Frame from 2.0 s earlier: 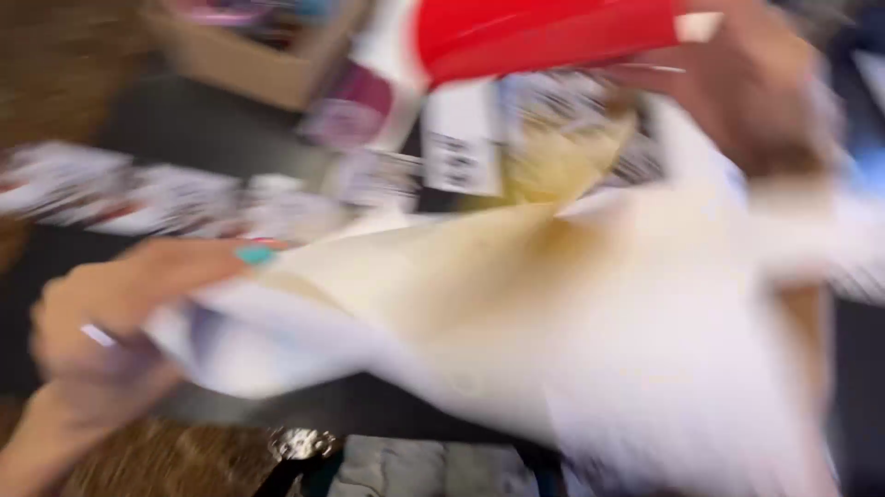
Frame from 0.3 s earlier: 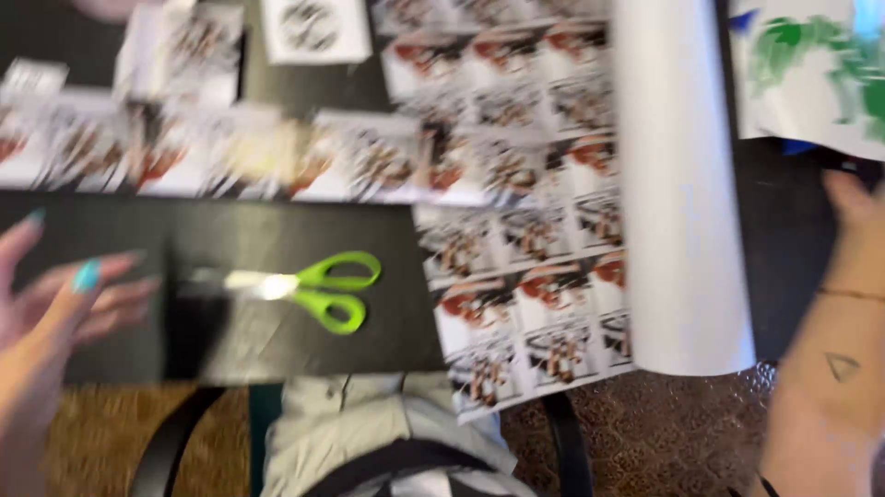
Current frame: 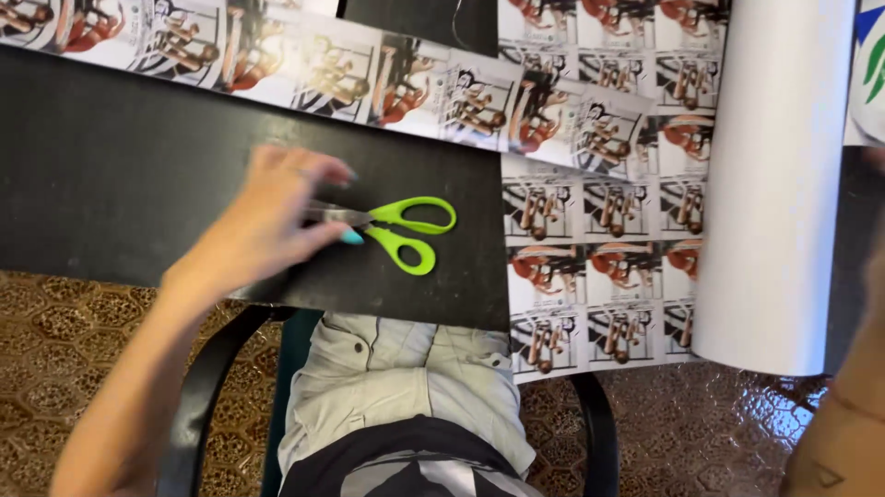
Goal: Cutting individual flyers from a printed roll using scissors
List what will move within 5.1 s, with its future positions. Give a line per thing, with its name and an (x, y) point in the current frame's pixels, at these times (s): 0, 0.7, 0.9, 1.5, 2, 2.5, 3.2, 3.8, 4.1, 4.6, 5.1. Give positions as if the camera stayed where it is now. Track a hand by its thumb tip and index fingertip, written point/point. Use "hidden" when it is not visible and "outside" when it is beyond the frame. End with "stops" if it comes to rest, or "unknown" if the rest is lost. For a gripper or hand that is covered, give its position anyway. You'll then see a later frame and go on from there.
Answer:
green-handled scissors: (376, 224) (477, 262) (566, 276) (535, 329) (515, 269) (509, 262) (508, 259) stops
long strip of printed flyers: (325, 72) (325, 72) (325, 72) (403, 58) (423, 112) (414, 128) (420, 132) stops
white sheet with green print: (870, 69) outside stops
left hand: (353, 236)/(350, 184) (422, 276)/(464, 239) (483, 229)/(483, 230) (482, 108)/(477, 102) (468, 131)/(448, 109) (458, 138)/(439, 119) (461, 143)/(438, 126) (460, 144)/(436, 128) (458, 149)/(423, 133) stops
right hand: (795, 191)/(810, 150) (468, 274)/(493, 214) (533, 306)/(541, 257) (512, 353)/(501, 320) (470, 283)/(488, 249) (466, 266)/(483, 238) (467, 265)/(481, 235) stops

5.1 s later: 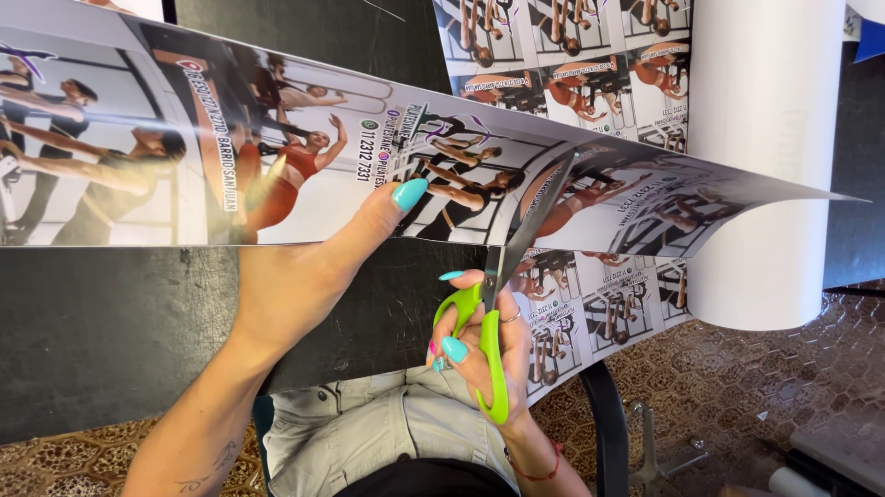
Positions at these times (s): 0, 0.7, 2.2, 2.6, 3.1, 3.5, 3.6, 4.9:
green-handled scissors: (491, 298) (491, 297) (480, 288) (473, 290) (460, 302) (403, 337) (390, 352) (338, 395)
long strip of printed flyers: (339, 157) (338, 157) (323, 138) (311, 132) (266, 152) (85, 260) (40, 293) outside
left hand: (397, 190)/(342, 191) (395, 190)/(334, 184) (391, 180)/(346, 149) (388, 180)/(349, 143) (361, 198)/(334, 138) (250, 271)/(225, 235) (221, 290)/(182, 249) (143, 384)/(147, 312)
right hand: (448, 342)/(452, 284) (447, 339)/(451, 282) (435, 321)/(443, 278) (432, 307)/(434, 283) (422, 318)/(425, 300) (367, 357)/(371, 342) (350, 372)/(356, 353) (299, 382)/(310, 379)

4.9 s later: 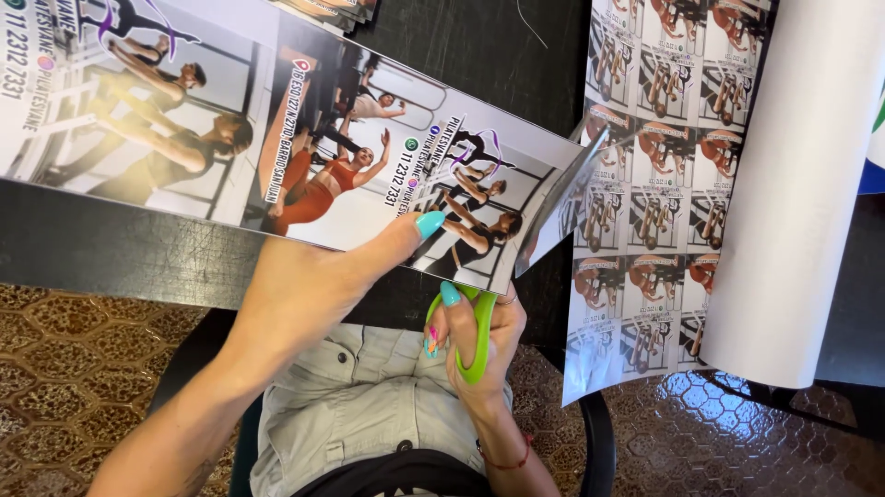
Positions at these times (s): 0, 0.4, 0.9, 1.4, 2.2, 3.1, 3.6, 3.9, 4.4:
green-handled scissors: (480, 306) (444, 294) (430, 283) (436, 263) (614, 394) (544, 306) (501, 314) stops
long strip of printed flyers: (277, 124) (212, 130) (185, 127) (162, 114) (234, 133) stops
single pilates flyer: hidden (508, 191) (508, 191) (508, 191) (604, 203) (473, 146) (479, 154) (481, 152) (489, 157)
left hand: (411, 221)/(405, 175) (357, 208)/(350, 179) (339, 208)/(326, 187) (316, 188)/(301, 157) (532, 162)/(530, 168) (476, 234)/(476, 237) (486, 232)/(489, 231) stops
right hand: (449, 288)/(457, 288) (411, 287)/(410, 273) (399, 286)/(398, 278) (396, 284)/(399, 272) (567, 390)/(580, 380) (505, 319)/(502, 294) (456, 347)/(466, 307) (460, 345)/(467, 309) (460, 344)/(466, 320)

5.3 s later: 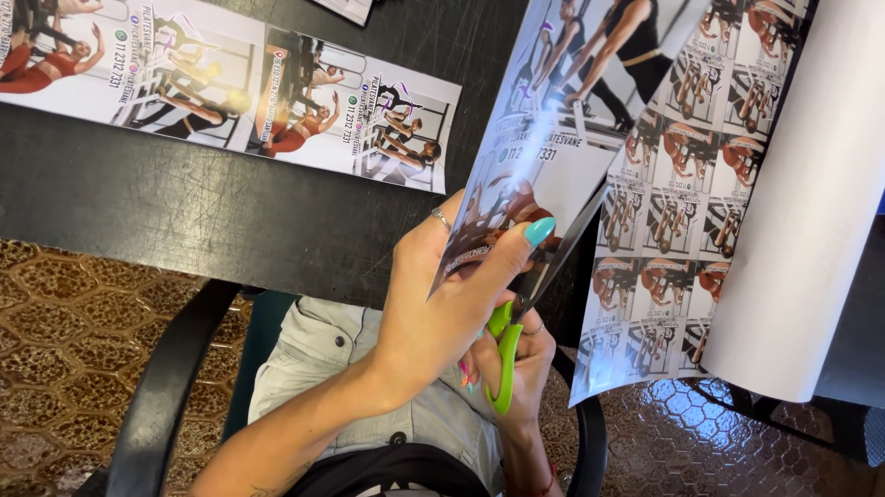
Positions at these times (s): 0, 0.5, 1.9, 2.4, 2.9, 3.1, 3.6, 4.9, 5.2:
green-handled scissors: (514, 315) (515, 318) (539, 300) (534, 314) (523, 326) (520, 327) (520, 331) (535, 361) (530, 360)
single pilates flyer: (560, 135) (561, 136) (571, 175) (565, 176) (560, 175) (557, 176) (559, 174) (568, 216) (568, 216)
left hand: (530, 232)/(529, 228) (533, 239)/(533, 240) (463, 251)/(480, 198) (466, 251)/(478, 195) (465, 254)/(475, 191) (461, 255)/(471, 193) (467, 255)/(474, 194) (471, 282)/(486, 215) (468, 282)/(482, 217)
right hand: (470, 329)/(481, 307) (469, 329)/(478, 318) (491, 315)/(506, 306) (492, 308)/(495, 300) (490, 307)/(488, 294) (488, 307)/(483, 302) (484, 306)/(481, 294) (553, 312)/(560, 278) (559, 313)/(570, 280)

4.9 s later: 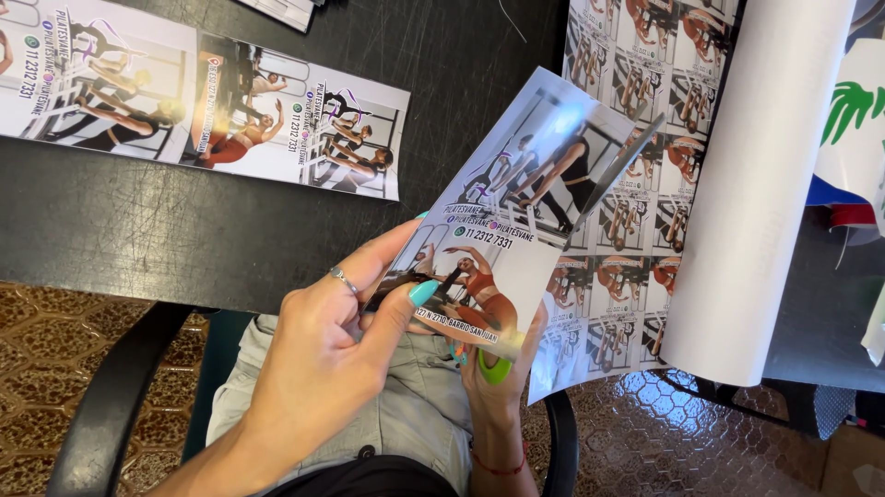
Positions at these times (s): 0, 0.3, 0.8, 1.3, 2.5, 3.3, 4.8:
green-handled scissors: (495, 364) (491, 364) (487, 360) (574, 237) (474, 296) (470, 298) (466, 298)
single pilates flyer: (509, 218) (510, 218) (502, 215) (416, 250) (397, 126) stops
left hand: (414, 289)/(428, 221) (411, 290)/(424, 222) (409, 291)/(413, 223) (309, 302)/(339, 210) (467, 173)/(445, 141) (461, 174)/(443, 139) (464, 173)/(449, 156)
right hand: (509, 314)/(517, 280) (516, 315)/(528, 281) (514, 312)/(516, 280) (578, 270)/(536, 212) (426, 325)/(435, 280) (424, 313)/(429, 288) (420, 306)/(427, 296)

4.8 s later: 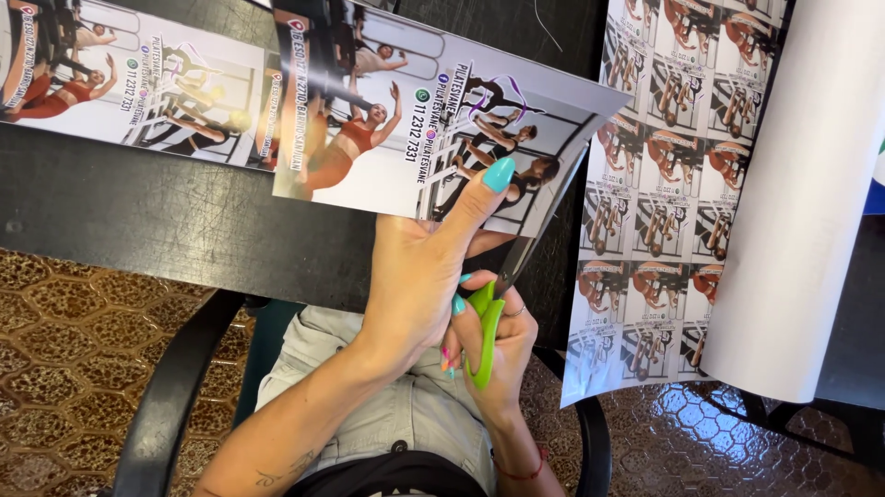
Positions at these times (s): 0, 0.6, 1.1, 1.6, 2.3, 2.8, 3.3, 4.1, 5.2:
green-handled scissors: (498, 293) (614, 247) (507, 288) (505, 290) (506, 293) (505, 292) (502, 292) (497, 297) (513, 308)
single pilates flyer: (436, 127) (519, 140) (475, 84) (493, 92) (498, 92) (501, 91) (505, 87) (504, 92) (521, 185)
left hand: (499, 171)/(485, 157) (491, 298)/(476, 227) (479, 213)/(470, 191) (477, 218)/(467, 176) (479, 224)/(472, 178) (479, 223)/(473, 183) (479, 223)/(474, 180) (476, 231)/(476, 191) (449, 239)/(481, 188)
right hand: (454, 299)/(461, 290) (524, 246)/(577, 232) (456, 320)/(469, 272) (462, 309)/(466, 285) (462, 313)/(469, 288) (462, 309)/(468, 291) (459, 307)/(465, 294) (457, 308)/(464, 299) (470, 311)/(479, 294)

